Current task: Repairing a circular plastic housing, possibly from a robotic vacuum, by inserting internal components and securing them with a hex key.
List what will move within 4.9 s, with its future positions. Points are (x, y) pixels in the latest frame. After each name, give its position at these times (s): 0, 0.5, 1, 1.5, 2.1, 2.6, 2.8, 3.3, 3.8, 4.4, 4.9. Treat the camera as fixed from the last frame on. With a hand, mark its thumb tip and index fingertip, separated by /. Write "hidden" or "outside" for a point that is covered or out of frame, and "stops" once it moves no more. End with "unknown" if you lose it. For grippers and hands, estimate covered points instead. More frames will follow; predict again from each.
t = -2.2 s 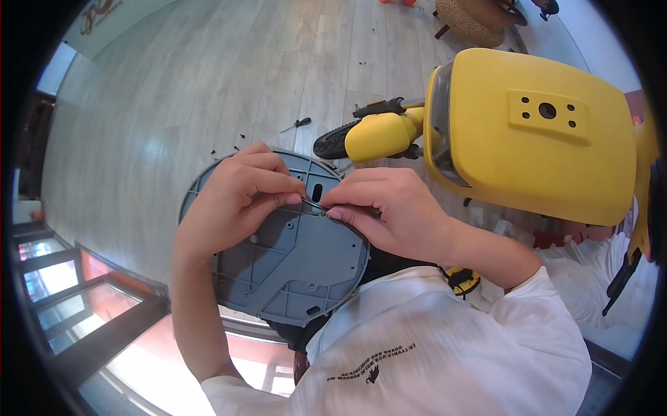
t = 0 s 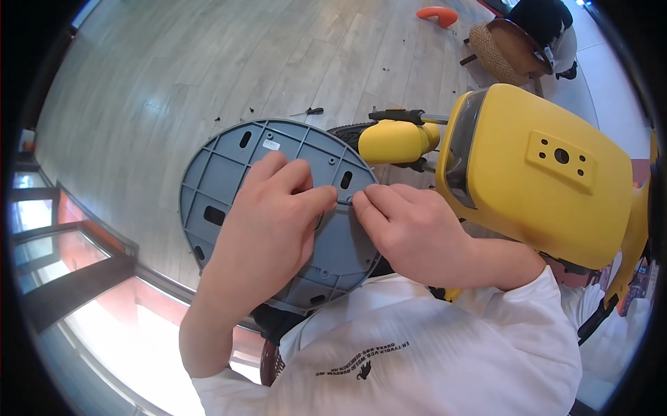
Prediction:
grey plastic cover plate: (333, 239) (333, 239) hidden hidden hidden (354, 240) (349, 233) (359, 241) (352, 253) (359, 235) (364, 220)
black hex key: (343, 203) (358, 219) (353, 229) (332, 220) (331, 208) (335, 178) (338, 179) hidden hidden hidden (342, 200)
left hand: (308, 211)/(326, 201) (348, 244)/(349, 239) (336, 255)/(347, 213) (324, 228)/(328, 202) (326, 222)/(334, 198) (326, 217)/(334, 188) (323, 221)/(330, 195) (321, 226)/(338, 190) (317, 230)/(322, 202) (318, 251)/(315, 222) (320, 289)/(213, 217)
right hand: (383, 233)/(364, 199) (383, 223)/(380, 206) (349, 257)/(358, 232) (327, 246)/(345, 223) (357, 231)/(355, 216) (368, 190)/(353, 179) (362, 184)/(344, 173) (330, 151)/(356, 140) (301, 174)/(287, 134) (282, 185)/(270, 136) (266, 232)/(260, 194)

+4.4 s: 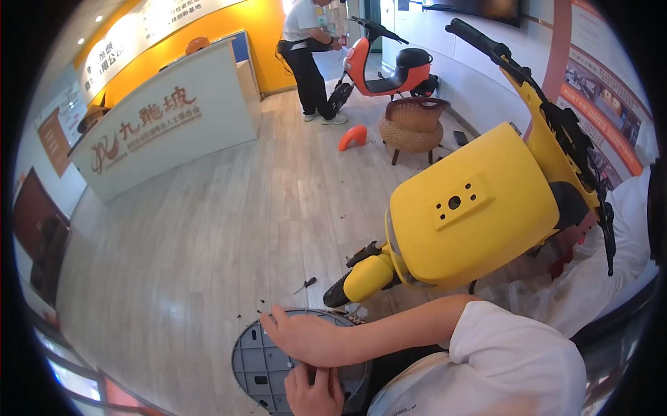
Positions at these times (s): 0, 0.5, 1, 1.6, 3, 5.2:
grey round plastic housing: (296, 364) (297, 357) (302, 360) (302, 361) (298, 361) (313, 348)
black hex key: hidden (329, 336) (334, 341) (348, 347) hidden hidden
left hand: (335, 372)/(323, 356) (345, 392)/(258, 373) (347, 397)/(254, 373) (339, 393)/(258, 372) (330, 393)/(280, 383) (374, 377)/(309, 346)
right hand: (293, 343)/(272, 318) (293, 371)/(279, 351) (335, 393)/(327, 383) (366, 361)/(362, 351) (314, 379)/(309, 365) (382, 373)/(372, 364)

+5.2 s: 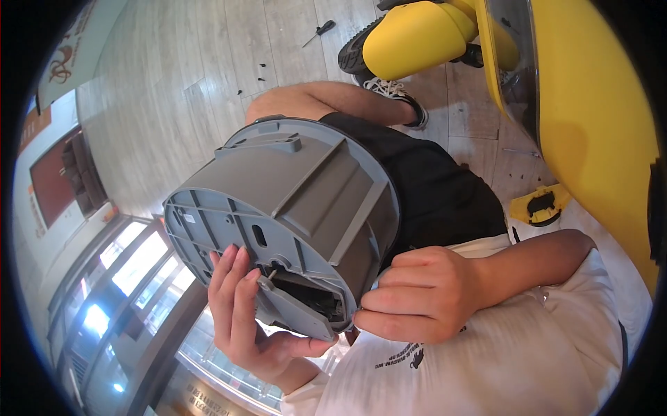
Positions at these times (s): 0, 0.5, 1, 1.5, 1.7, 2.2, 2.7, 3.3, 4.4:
grey round plastic housing: (283, 220) (283, 220) (276, 220) (278, 218) (278, 219) (276, 217) (276, 217) (256, 246) (258, 253)
grey plastic cover plate: (294, 310) (294, 310) (263, 335) (289, 304) (291, 305) (292, 299) (304, 290) (310, 271) (335, 272)
small silver screw: (267, 279) (268, 278) (234, 298) (261, 268) (264, 270) (266, 260) (279, 254) (276, 237) hidden
left hand: (356, 340)/(256, 265) (351, 338)/(252, 265) (337, 364)/(218, 288) (336, 340)/(252, 270) (338, 340)/(255, 271) (338, 338)/(256, 266) (340, 316)/(279, 260) (338, 303)/(281, 246) (357, 298)/(293, 266)
right hand: (377, 320)/(361, 314) (377, 321)/(361, 313) (375, 318)/(348, 311) (375, 307)/(345, 308) (373, 302)/(338, 311) (370, 309)/(338, 306) (387, 306)/(353, 297) (374, 247)/(330, 236) (344, 281)/(316, 267)

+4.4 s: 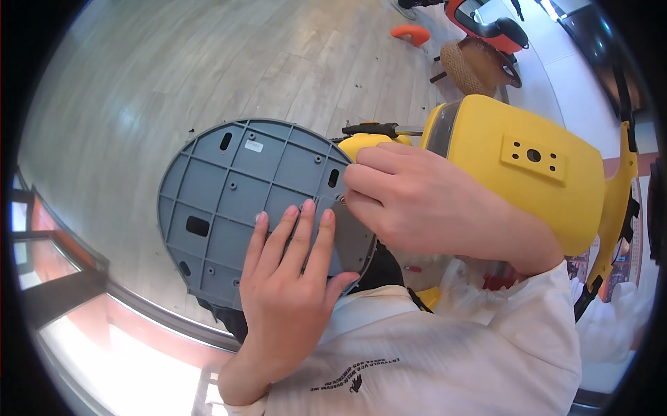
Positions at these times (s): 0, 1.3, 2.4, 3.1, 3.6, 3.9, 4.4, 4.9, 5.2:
grey plastic cover plate: (346, 237) (319, 244) (347, 230) stops
black hex key: hidden (339, 221) (366, 161) (361, 185) (358, 180) (356, 176) (360, 167) (362, 185) (360, 202)
left hand: (349, 274)/(326, 217) (271, 302)/(247, 271) (353, 265)/(320, 217) (358, 264)/(337, 211) (354, 266)/(339, 211) (356, 265)/(339, 210) (357, 266)/(339, 212) (363, 273)/(335, 213) (365, 277)/(335, 215)
right hand: (382, 216)/(371, 200) (344, 227)/(336, 209) (378, 205)/(341, 156) (367, 201)/(364, 172) (360, 196)/(356, 165) (355, 192)/(351, 163) (362, 200)/(362, 170) (373, 201)/(372, 178) (375, 217)/(374, 199)

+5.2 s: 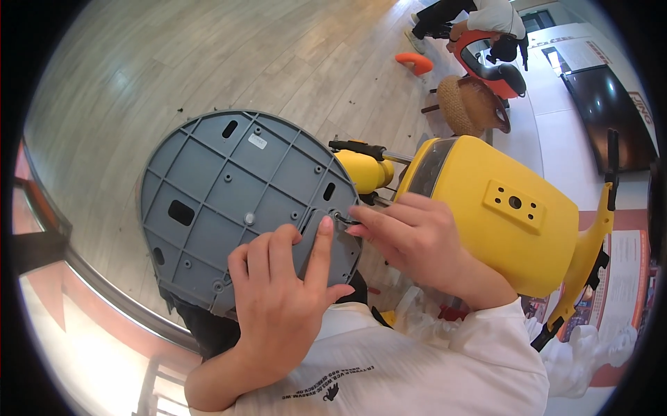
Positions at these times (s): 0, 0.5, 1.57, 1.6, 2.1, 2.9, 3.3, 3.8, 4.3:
grey round plastic housing: (251, 213) (251, 213) (250, 212) (250, 212) (295, 214) (342, 224) (348, 269) (346, 254) (331, 227)
grey plastic cover plate: (331, 248) (332, 247) (317, 250) (314, 250) (302, 276) (321, 257) (311, 293) hidden hidden
left hand: (341, 294)/(324, 229) (341, 295)/(323, 228) (320, 286)/(307, 222) (318, 286)/(305, 223) (315, 297)/(284, 225) (330, 292)/(322, 202) (305, 330)/(332, 250) (303, 289)/(351, 232) (345, 198)/(415, 163)
right hand: (360, 237)/(364, 220) (401, 256)/(372, 241) (376, 177)/(372, 168) (371, 182)/(368, 174) (329, 278)/(330, 278) (318, 281)/(316, 283) (340, 303)/(337, 303) (345, 284)/(344, 285) (363, 282)/(361, 283)

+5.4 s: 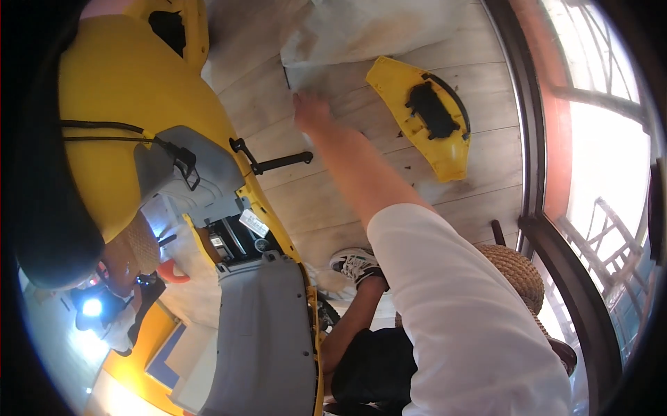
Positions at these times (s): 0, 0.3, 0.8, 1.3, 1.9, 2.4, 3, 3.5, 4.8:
grey round plastic housing: hidden hidden hidden hidden outside (377, 402) outside outside outside
thin dark hex key: (287, 78) (282, 74) (302, 116) hidden hidden hidden hidden outside outside
right hand: (298, 112)/(294, 94) (286, 101)/(281, 87) (308, 139)/(304, 125) (335, 155)/(336, 155) (337, 263)/(332, 257) outside outside outside outside

